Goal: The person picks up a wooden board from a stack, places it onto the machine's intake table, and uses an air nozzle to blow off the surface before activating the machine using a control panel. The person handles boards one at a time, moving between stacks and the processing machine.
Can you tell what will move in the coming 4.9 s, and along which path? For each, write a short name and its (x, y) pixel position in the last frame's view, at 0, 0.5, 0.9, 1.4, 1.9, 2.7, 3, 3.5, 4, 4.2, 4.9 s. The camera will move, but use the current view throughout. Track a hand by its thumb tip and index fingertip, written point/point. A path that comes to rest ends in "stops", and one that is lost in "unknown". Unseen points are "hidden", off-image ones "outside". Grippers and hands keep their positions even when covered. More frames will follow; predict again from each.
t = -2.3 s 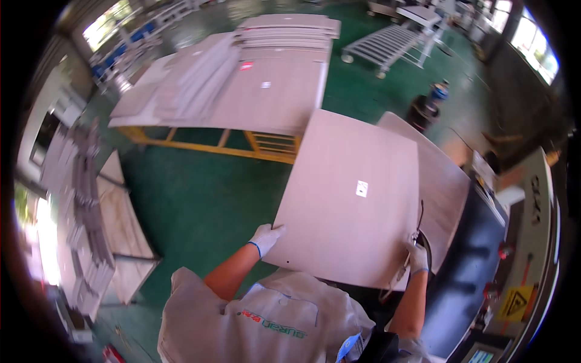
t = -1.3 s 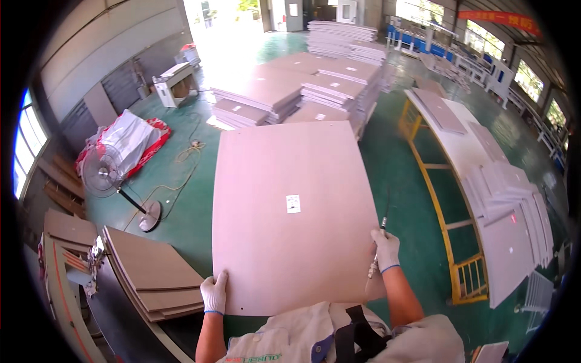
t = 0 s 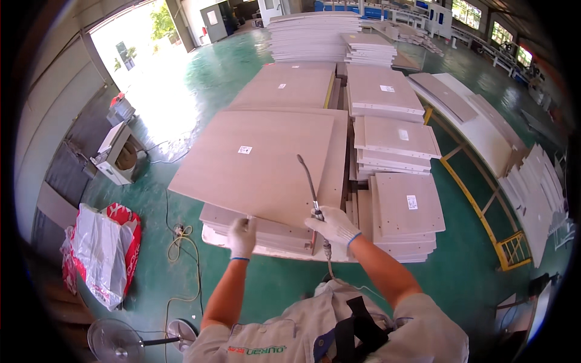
air blow gun with long nozzle: (318, 212) (322, 186) (328, 183) (329, 186) (377, 343) (463, 362) outside (514, 331) (533, 306) (541, 298) (547, 275)
wooden board with white label: (254, 162) (263, 120) (282, 87) (291, 85) (290, 83) (290, 83) hidden hidden hidden hidden hidden
wooden board with red sticker: (538, 222) (538, 222) (538, 222) (538, 222) (538, 222) (538, 222) (538, 222) (538, 222) (536, 228) (536, 227) (544, 234)
left hand: (257, 219)/(252, 220) (256, 163)/(246, 145) (280, 112)/(272, 102) (283, 104)/(278, 102) (254, 118)/(249, 114) (468, 199)/(469, 187) (516, 256)/(518, 250) (526, 241)/(523, 234) (524, 234)/(520, 228) (518, 220)/(514, 221) (528, 244)/(526, 245)
right hand: (308, 222)/(320, 224) (312, 188)/(312, 191) (317, 185)/(317, 189) (320, 188)/(318, 192) (361, 333)/(354, 329) outside outside (511, 335)/(509, 337) (532, 307)/(530, 308) (539, 300)/(538, 301) (546, 275)/(545, 278)

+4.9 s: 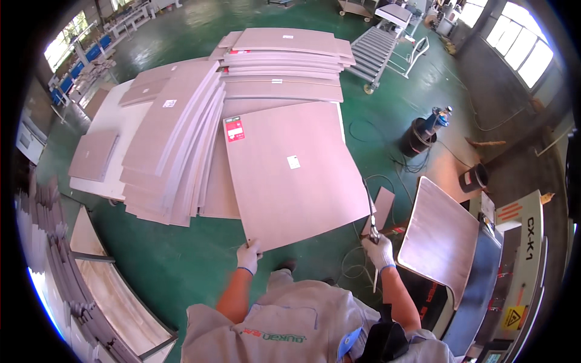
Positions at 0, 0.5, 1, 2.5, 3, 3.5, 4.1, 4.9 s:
air blow gun with long nozzle: (373, 232) (315, 224) (426, 146) (432, 335) (441, 328) (445, 321) outside outside
wooden board with red sticker: (296, 171) (269, 162) (348, 152) (462, 292) (469, 287) (474, 282) stops
left hand: (256, 240)/(257, 241) (209, 233)/(206, 238) (314, 221)/(310, 222) (426, 297)/(443, 287) (438, 297)/(453, 287) (451, 287)/(465, 280) (520, 279)/(519, 277) (413, 362)/(409, 359)
right hand: (365, 240)/(368, 241) (306, 231)/(305, 231) (407, 171)/(407, 168) (432, 331)/(422, 334) (439, 325)/(433, 329) (444, 316)/(439, 318) outside outside

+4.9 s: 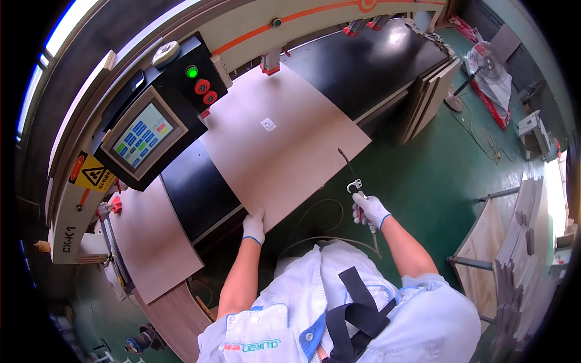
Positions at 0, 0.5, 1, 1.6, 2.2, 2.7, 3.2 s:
air blow gun with long nozzle: (357, 190) (389, 181) (414, 134) (371, 254) (308, 350) outside outside
wooden board with white label: (280, 145) (316, 149) (380, 90) (391, 67) stops
left hand: (265, 207)/(265, 206) (290, 195)/(290, 193) (335, 168)/(328, 169) (340, 285)/(342, 287) (384, 350)/(386, 346) outside outside
right hand: (354, 196)/(356, 209) (382, 185)/(379, 197) (406, 136)/(405, 144) (352, 147)/(354, 155) (316, 349)/(317, 342) outside outside

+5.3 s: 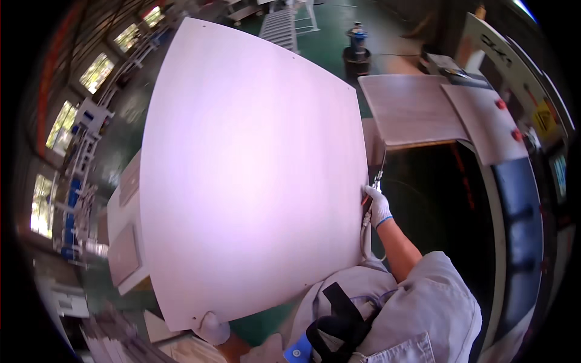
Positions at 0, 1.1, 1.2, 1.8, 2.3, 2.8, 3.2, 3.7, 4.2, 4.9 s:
air blow gun with long nozzle: (377, 183) (499, 323) (502, 314) (485, 325) (479, 323) (490, 300) (498, 277) hidden (520, 240) (489, 294)
wooden board with red sticker: (486, 120) (486, 120) (486, 120) (486, 120) (486, 120) (486, 120) (486, 120) (485, 125) (492, 150) (499, 237)
wooden board with drilled holes: (254, 177) (509, 270) (514, 260) (522, 252) stops
left hand: (210, 314)/(193, 295) (467, 269)/(466, 268) (475, 267)/(472, 270) (491, 265)/(488, 269) (492, 264)/(491, 266) (469, 243)/(463, 251) (463, 184)/(461, 190) (463, 148)/(463, 151) (473, 188)/(471, 190) (431, 197)/(432, 199)
right hand: (368, 186)/(365, 190) (497, 319)/(488, 326) (500, 312)/(491, 319) (485, 320)/(477, 324) (477, 323)/(469, 329) (489, 301)/(482, 309) (495, 278)/(490, 286) unknown

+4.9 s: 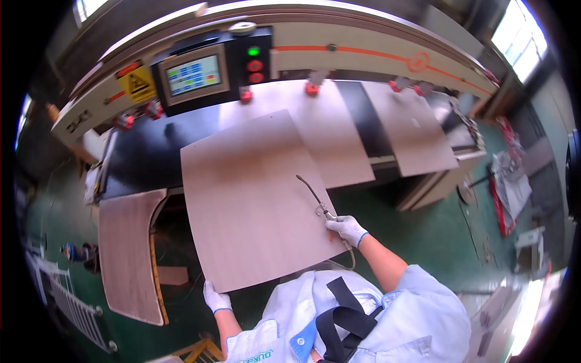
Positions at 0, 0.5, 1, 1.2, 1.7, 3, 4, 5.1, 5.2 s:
air blow gun with long nozzle: (326, 214) (418, 209) (454, 190) (456, 179) (443, 165) (197, 343) (158, 338) hidden hidden
wooden board with red sticker: (256, 200) (384, 172) (431, 141) (428, 135) (421, 124) hidden hidden hidden hidden
left hand: (207, 281)/(209, 275) (299, 220)/(300, 222) (389, 190)/(385, 196) (404, 182)/(397, 182) (398, 176)/(394, 182) outside outside unknown
right hand: (327, 223)/(329, 228) (415, 216)/(412, 219) (449, 190)/(446, 194) (452, 178)/(452, 182) (437, 168)/(436, 169) (208, 339)/(208, 340) (163, 340)/(166, 338) unknown

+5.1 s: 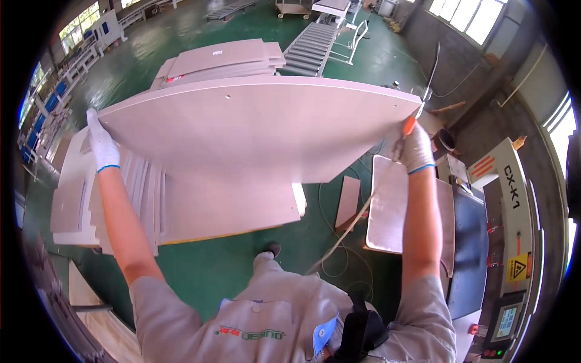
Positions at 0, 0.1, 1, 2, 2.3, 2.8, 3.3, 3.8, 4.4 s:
air blow gun with long nozzle: (417, 116) (406, 117) (426, 277) (426, 318) (432, 312) (426, 314) (427, 313) (436, 301) (465, 310)
wooden board with drilled holes: (254, 127) (255, 119) (381, 219) (469, 257) (469, 255) (468, 256) (468, 257) (474, 255) (474, 255)
red machine clamp: hidden hidden (493, 262) (493, 262) (493, 262) (493, 262) (494, 276) stops
left hand: (90, 109)/(101, 112) (98, 101)/(107, 104) (321, 150)/(310, 156) (431, 248)/(440, 236) (492, 240)/(492, 241) (496, 226)/(496, 226) (493, 273)/(495, 271) (429, 264)/(441, 258) (437, 263)/(448, 259)
right hand: (406, 117)/(397, 130) (390, 122)/(382, 131) (420, 272)/(414, 274) (423, 315)/(416, 316) (428, 310)/(423, 311) (422, 312)/(420, 311) (425, 309)/(417, 311) (437, 302)/(430, 303) (464, 308)/(460, 308)

